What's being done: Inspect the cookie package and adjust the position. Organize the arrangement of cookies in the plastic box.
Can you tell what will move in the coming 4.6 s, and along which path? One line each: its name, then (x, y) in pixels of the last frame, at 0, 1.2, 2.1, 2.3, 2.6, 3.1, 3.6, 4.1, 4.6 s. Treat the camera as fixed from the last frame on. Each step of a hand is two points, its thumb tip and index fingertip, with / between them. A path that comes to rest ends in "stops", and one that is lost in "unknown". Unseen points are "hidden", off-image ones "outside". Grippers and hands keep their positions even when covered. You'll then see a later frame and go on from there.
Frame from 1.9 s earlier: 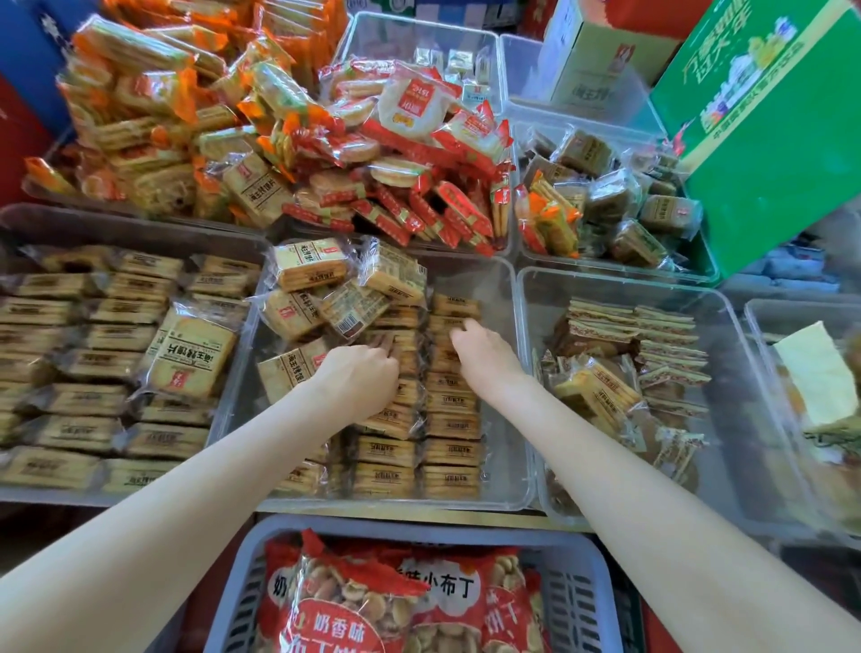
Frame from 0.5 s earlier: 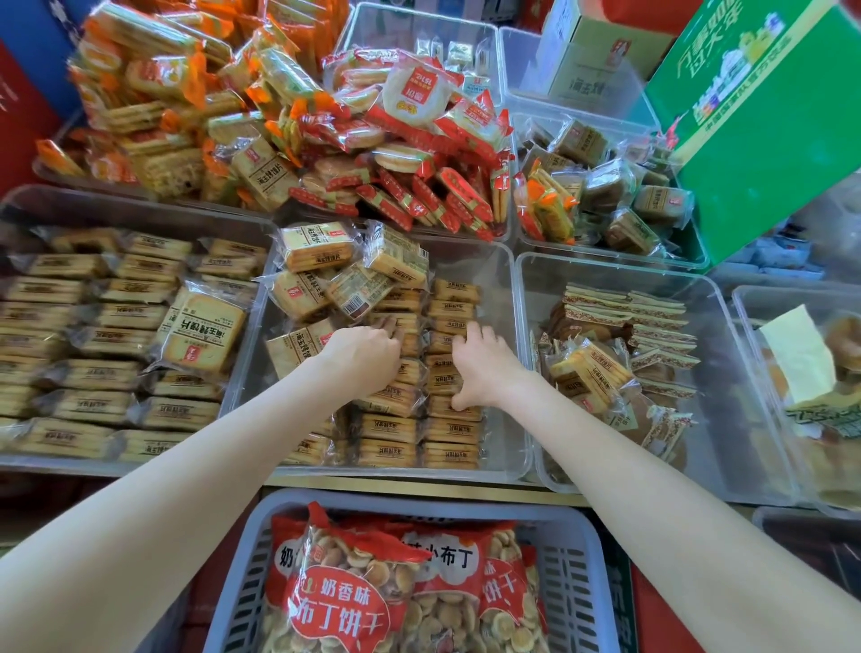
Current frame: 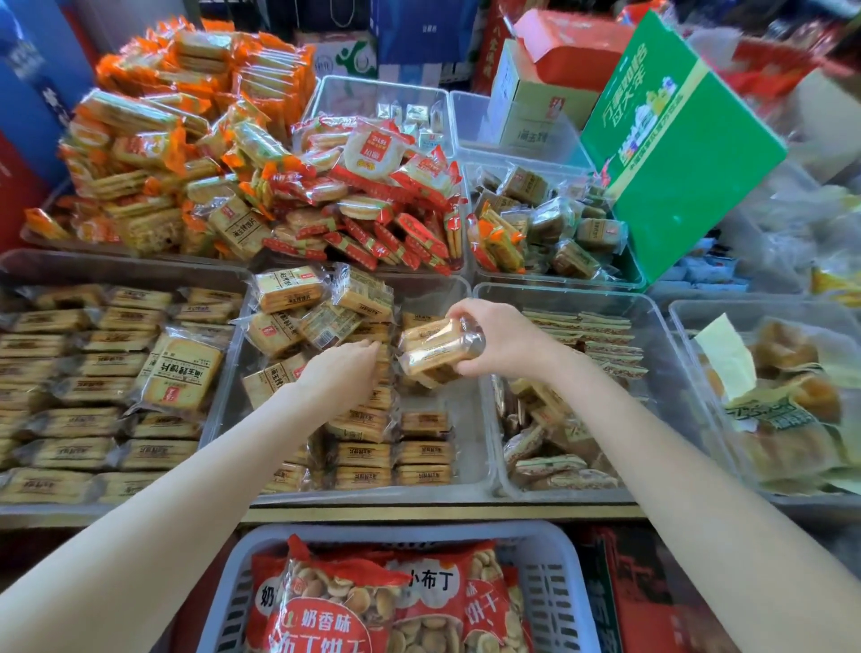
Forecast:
stack of wrapped cookie packs: (439, 349) (465, 378) (486, 357) (500, 338) (505, 322) (509, 305) (497, 285) (441, 271) (463, 290)
left hand: (374, 361)/(381, 338) (405, 347)/(403, 340) (447, 322)/(445, 297) (427, 321)/(423, 304) (429, 334)/(438, 296) (500, 345)/(474, 261) (482, 312)/(456, 224) (443, 309)/(423, 206) (465, 322)/(459, 185)
right hand: (451, 366)/(445, 319) (482, 401)/(471, 315) (500, 379)/(481, 291) (507, 362)/(510, 266) (498, 338)/(514, 260) (484, 309)/(512, 239) (533, 282)/(526, 223) (492, 242)/(477, 200) (489, 263)/(499, 261)

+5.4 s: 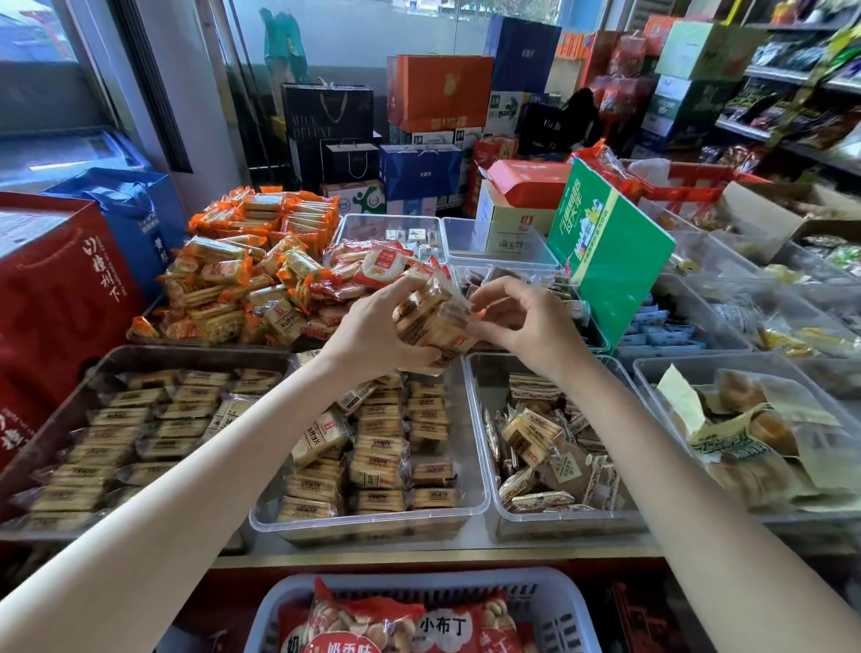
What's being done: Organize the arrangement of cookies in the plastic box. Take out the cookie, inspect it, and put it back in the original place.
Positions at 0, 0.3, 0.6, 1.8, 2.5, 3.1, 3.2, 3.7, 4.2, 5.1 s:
stack of wrapped cookie packs: (433, 320) (427, 320) (440, 329) (429, 419) (426, 450) (426, 449) (425, 451) (423, 451) hidden hidden
left hand: (440, 350)/(430, 280) (430, 356)/(415, 284) (432, 359)/(429, 290) (387, 466)/(395, 426) (381, 462)/(388, 423) (383, 461)/(389, 423) (382, 462)/(388, 424) (381, 462)/(389, 423) (382, 461)/(388, 423) (419, 442)/(415, 400)
right hand: (465, 327)/(467, 307) (482, 316)/(479, 302) (467, 303)/(463, 292) (448, 413)/(439, 398) (438, 450)/(429, 418) (439, 451)/(428, 418) (439, 456)/(429, 425) (442, 449)/(428, 411) (449, 447)/(439, 427) (454, 400)/(446, 399)

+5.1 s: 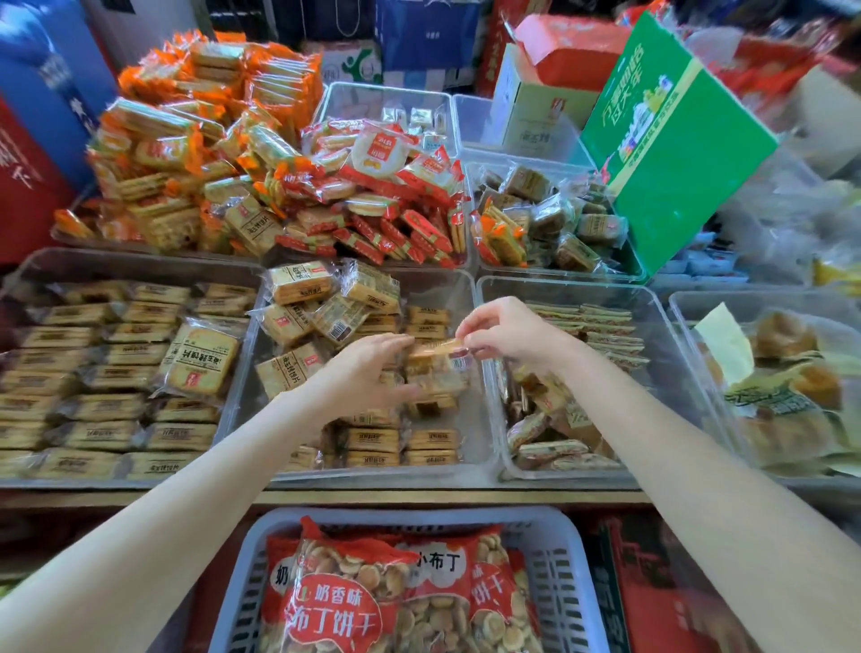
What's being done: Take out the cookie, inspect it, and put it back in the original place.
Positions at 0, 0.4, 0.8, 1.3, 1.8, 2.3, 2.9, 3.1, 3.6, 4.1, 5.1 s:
small bundle of wrapped cookies: (437, 366) (426, 298) (428, 259) (426, 275) (440, 273) (450, 283) (418, 338) (422, 377) (425, 403) (420, 401) hidden
left hand: (419, 388)/(416, 335) (405, 315)/(405, 279) (388, 272)/(385, 262) (397, 263)/(386, 242) (402, 239)/(399, 244) (412, 300)/(412, 296) (393, 329)/(393, 324) (388, 374)/(391, 363) (355, 400)/(385, 378) stops
right hand: (465, 342)/(455, 341) (483, 292)/(471, 286) (480, 279)/(486, 277) (467, 269)/(471, 262) (487, 272)/(484, 264) (493, 277)/(503, 270) (428, 352)/(429, 327) (437, 381)/(424, 358) (437, 404)/(424, 407) (441, 404)/(425, 393) (419, 416)/(418, 424)

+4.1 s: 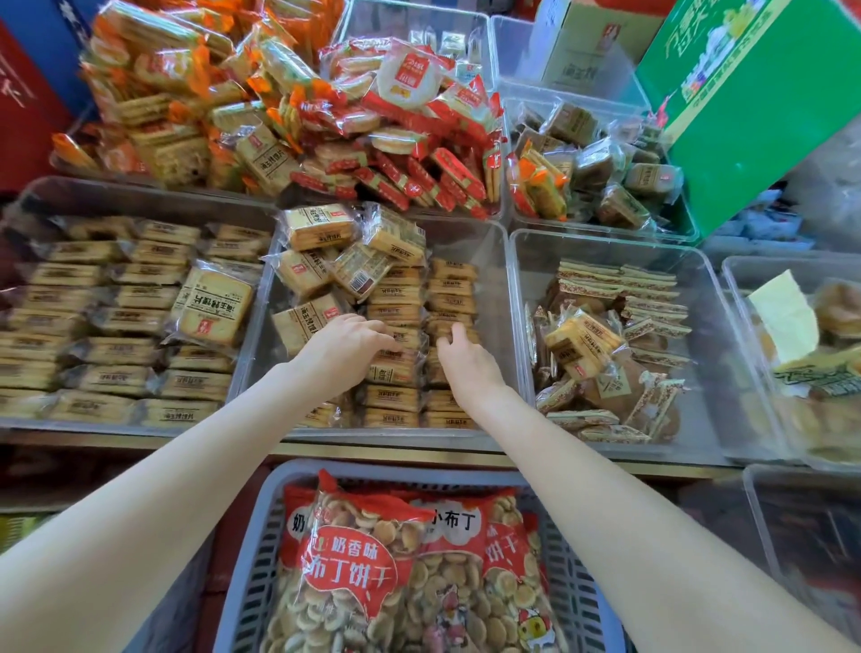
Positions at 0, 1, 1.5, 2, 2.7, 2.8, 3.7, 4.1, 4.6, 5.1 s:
tan cookie pack with red logo: hidden (450, 395) (464, 302) (469, 284) (521, 353) (551, 382) outside outside outside outside
left hand: (373, 349)/(409, 333) (375, 353)/(407, 336) (435, 315)/(434, 287) (438, 289)/(438, 243) (462, 329)/(474, 313) (485, 348)/(491, 333) outside outside (814, 615)/(828, 598) (574, 471)/(587, 450)
right hand: (466, 365)/(448, 353) (442, 377)/(440, 385) (498, 256)/(490, 254) (485, 242)/(487, 234) (535, 369)/(539, 359) (563, 398)/(557, 382) outside outside outside (748, 481)/(723, 453)

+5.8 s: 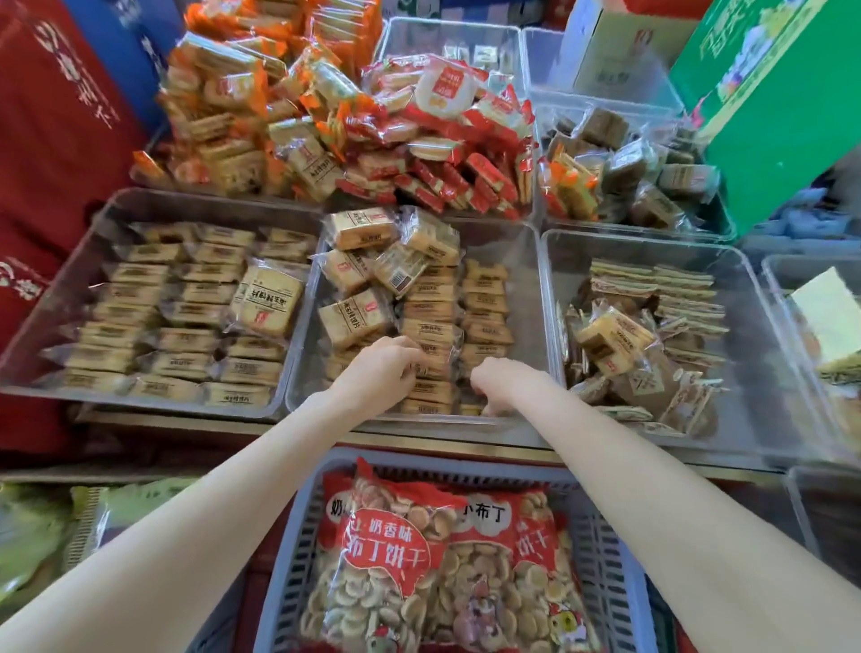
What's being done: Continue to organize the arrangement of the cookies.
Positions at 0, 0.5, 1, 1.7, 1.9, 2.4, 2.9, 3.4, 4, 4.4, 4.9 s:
tan cookie pack with red logo: (474, 408) (485, 390) (517, 288) (542, 208) (515, 232) (505, 221) (506, 208) (491, 211) (489, 299) (502, 377) (483, 405)
left hand: (409, 365)/(432, 359) (416, 350)/(431, 337) (476, 268)/(474, 263) (449, 216)/(467, 227) (442, 225)/(455, 218) (456, 212)/(458, 191) (442, 204)/(457, 192) (424, 207)/(423, 214) (438, 278)/(428, 279) (432, 369)/(437, 365) (411, 358)/(432, 346)
right hand: (486, 410)/(484, 394) (489, 389)/(502, 374) (552, 282)/(547, 259) (608, 194)/(617, 201) (586, 197)/(602, 199) (573, 258)/(564, 207) (554, 253)/(566, 192) (568, 236)/(558, 232) (529, 293)/(545, 263) (514, 370)/(496, 348) (494, 392)/(474, 387)

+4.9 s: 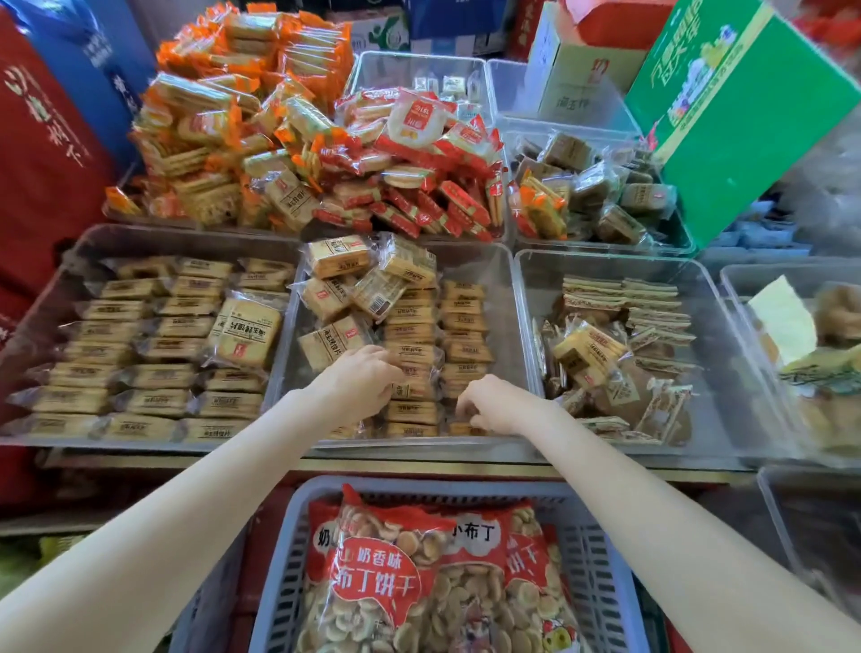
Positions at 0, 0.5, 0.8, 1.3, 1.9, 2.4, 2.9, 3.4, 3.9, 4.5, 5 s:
clear-wrapped golden cookie pack: (588, 353) (582, 345) (487, 251) (452, 285) (453, 285) (453, 286) hidden hidden hidden hidden hidden
clear-wrapped tan cookie pack: (406, 260) (406, 260) (406, 260) (406, 260) (395, 255) (398, 217) (441, 267) (456, 327) (457, 336) (450, 332) (450, 332)
cookie pack with glossy label: (339, 256) (339, 256) (339, 256) (346, 253) (343, 258) (337, 269) (453, 296) (460, 343) hidden hidden hidden
cookie pack with barcode: (378, 292) (378, 292) (378, 292) (378, 292) (378, 292) (378, 292) (378, 292) (398, 302) (390, 291) hidden hidden
left hand: (392, 382)/(412, 369) (428, 357)/(444, 345) (424, 321)/(440, 285) (385, 280)/(344, 229) (378, 291)/(360, 239) (327, 301)/(318, 249) (392, 278)/(393, 229) (394, 315)/(378, 288) (371, 305)/(377, 277) (253, 314)/(219, 303) (261, 333)/(227, 307)
right hand: (476, 411)/(456, 407) (573, 368)/(601, 331) (489, 279)/(495, 222) (477, 289)/(449, 248) (407, 255)/(402, 234) (380, 235)/(397, 195) (434, 294)/(429, 243) (455, 340)/(456, 288) (451, 343)/(455, 275) (343, 301)/(325, 285) (338, 312)/(325, 271)

